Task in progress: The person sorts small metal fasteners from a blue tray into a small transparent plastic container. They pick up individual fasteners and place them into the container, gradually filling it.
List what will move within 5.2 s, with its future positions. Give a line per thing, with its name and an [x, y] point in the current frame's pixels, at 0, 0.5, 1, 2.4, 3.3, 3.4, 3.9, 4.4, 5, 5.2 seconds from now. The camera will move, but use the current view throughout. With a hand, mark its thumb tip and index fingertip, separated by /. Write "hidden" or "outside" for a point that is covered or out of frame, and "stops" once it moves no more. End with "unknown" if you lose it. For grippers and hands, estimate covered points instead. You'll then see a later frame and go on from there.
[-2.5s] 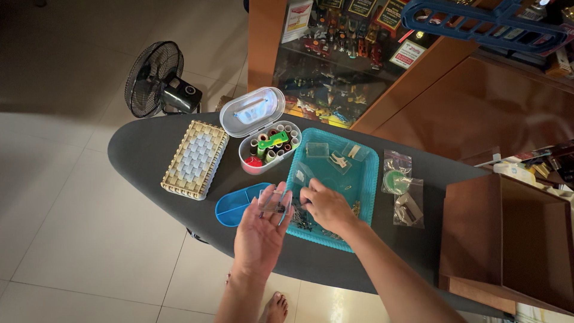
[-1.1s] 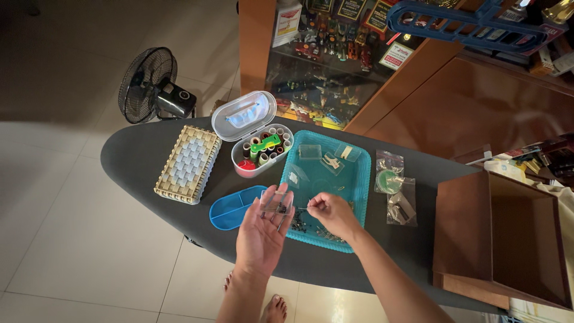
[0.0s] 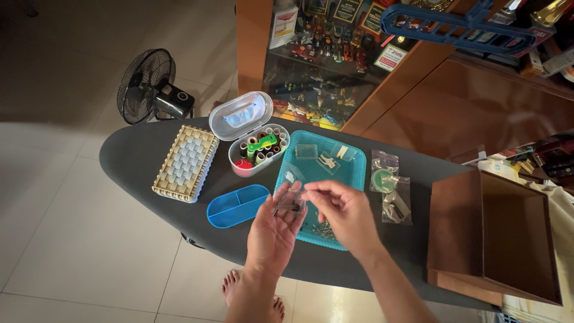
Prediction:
small transparent plastic container: [290, 201] [289, 202] [286, 203] [282, 201] [286, 196] [291, 194] [300, 192] [302, 192] [292, 187] [287, 190]
left hand: [268, 197]/[287, 185] [270, 198]/[290, 184] [264, 199]/[284, 187] [266, 196]/[284, 183] [266, 195]/[285, 182] [269, 193]/[289, 180] [282, 190]/[303, 182] [282, 190]/[303, 180] [267, 181]/[292, 173] [259, 176]/[289, 170]
right hand: [312, 195]/[307, 188] [292, 214]/[290, 198] [317, 194]/[315, 184] [293, 204]/[293, 198] [322, 196]/[323, 191] [314, 206]/[317, 197] [307, 207]/[308, 199] [314, 197]/[316, 187] [335, 194]/[336, 189] [318, 217]/[319, 212]

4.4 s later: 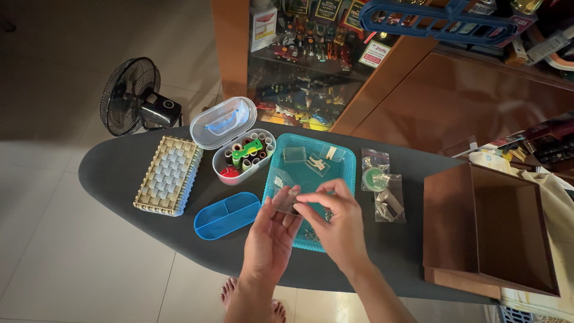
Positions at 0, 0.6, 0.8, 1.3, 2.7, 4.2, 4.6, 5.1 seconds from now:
small transparent plastic container: [287, 201] [277, 197] [271, 200] [273, 196] [283, 194] [269, 195] [268, 196] [275, 196]
left hand: [266, 200]/[288, 188] [249, 192]/[276, 181] [241, 188]/[273, 179] [240, 186]/[277, 175] [253, 183]/[291, 174] [243, 186]/[274, 174] [243, 187]/[274, 175] [251, 187]/[281, 176]
right hand: [298, 207]/[299, 197] [321, 201]/[321, 195] [307, 224]/[308, 219] [301, 212]/[305, 208] [292, 198]/[297, 193] [293, 214]/[300, 213] [290, 207]/[294, 208] [326, 184]/[323, 177]

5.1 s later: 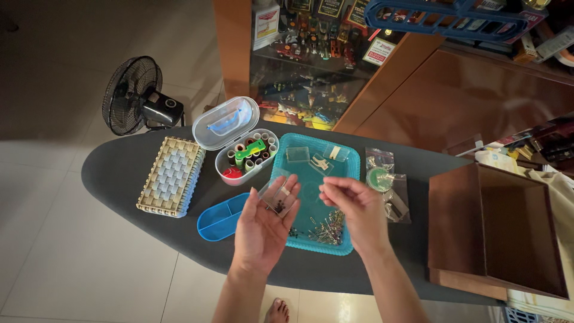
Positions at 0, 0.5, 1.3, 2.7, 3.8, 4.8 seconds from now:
small transparent plastic container: [277, 198] [287, 196] [267, 193] [292, 199] [266, 202] [282, 200]
left hand: [252, 190]/[282, 179] [264, 191]/[296, 180] [242, 184]/[273, 172] [267, 192]/[299, 180] [241, 194]/[273, 182] [259, 192]/[290, 181]
right hand: [329, 187]/[326, 180] [291, 203]/[294, 194] [291, 209]/[290, 200] [299, 207]/[301, 196] [296, 212]/[297, 207] [295, 206]/[300, 201]

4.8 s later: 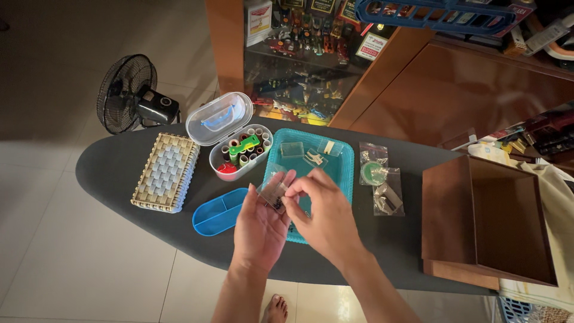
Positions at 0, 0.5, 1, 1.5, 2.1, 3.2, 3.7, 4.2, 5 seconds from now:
small transparent plastic container: [274, 194] [266, 192] [256, 194] [258, 195] [274, 200] [255, 199] [255, 199] [254, 198] [263, 194]
left hand: [251, 186]/[282, 175] [239, 185]/[270, 173] [229, 186]/[262, 172] [230, 187]/[262, 174] [255, 187]/[287, 180] [231, 185]/[261, 174] unknown
right hand: [286, 199]/[291, 194] [304, 185]/[307, 182] [280, 193]/[285, 194] [290, 193]/[296, 194] [293, 204]/[283, 203] [297, 212]/[300, 209] [283, 215]/[289, 213] [282, 216]/[289, 215] [272, 203]/[279, 198]

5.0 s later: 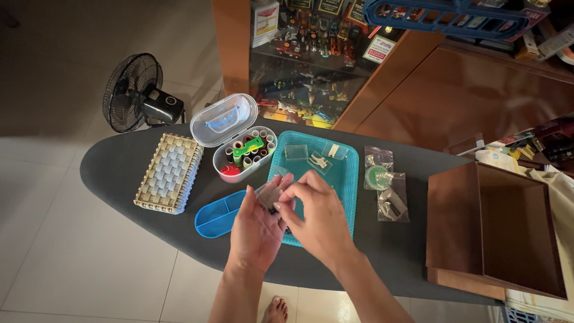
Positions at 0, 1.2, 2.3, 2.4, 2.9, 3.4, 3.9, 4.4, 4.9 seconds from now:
small transparent plastic container: [270, 197] [259, 200] [267, 196] [269, 196] [268, 193] [258, 195] [263, 199] stops
thin metal pin: hidden hidden hidden hidden hidden hidden hidden [286, 219] [295, 206]
left hand: [248, 188]/[279, 178] [234, 188]/[265, 177] [248, 190]/[277, 179] [249, 188]/[281, 177] [248, 189]/[278, 174] [233, 185]/[263, 172] stops
right hand: [279, 206]/[286, 202] [298, 197]/[302, 197] [270, 199]/[277, 191] [271, 203]/[279, 192] [269, 205]/[278, 192] [293, 234]/[299, 224] [284, 229]/[293, 224] [285, 228]/[292, 222] [303, 217]/[300, 217]

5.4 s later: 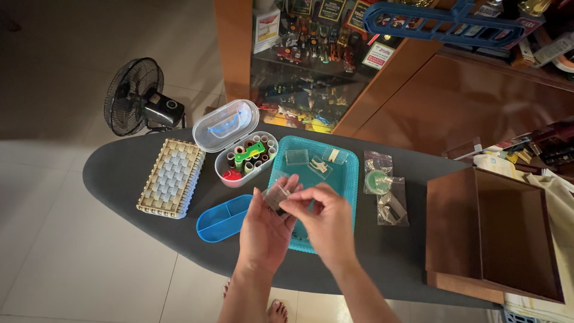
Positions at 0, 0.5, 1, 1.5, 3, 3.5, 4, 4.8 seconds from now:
small transparent plastic container: [277, 199] [273, 198] [267, 197] [265, 199] [264, 204] [264, 204] [269, 203] [263, 205]
left hand: [255, 190]/[285, 178] [252, 191]/[282, 179] [242, 188]/[272, 176] [240, 189]/[271, 177] [238, 194]/[268, 182] [239, 193]/[268, 181] [243, 194]/[273, 180] [237, 196]/[266, 183]
right hand: [283, 206]/[290, 199] [283, 203]/[290, 194] [295, 214]/[292, 203] [299, 212]/[302, 210] [296, 210]/[289, 199] [295, 208]/[298, 206] [287, 207]/[292, 201] [297, 209]/[296, 203]

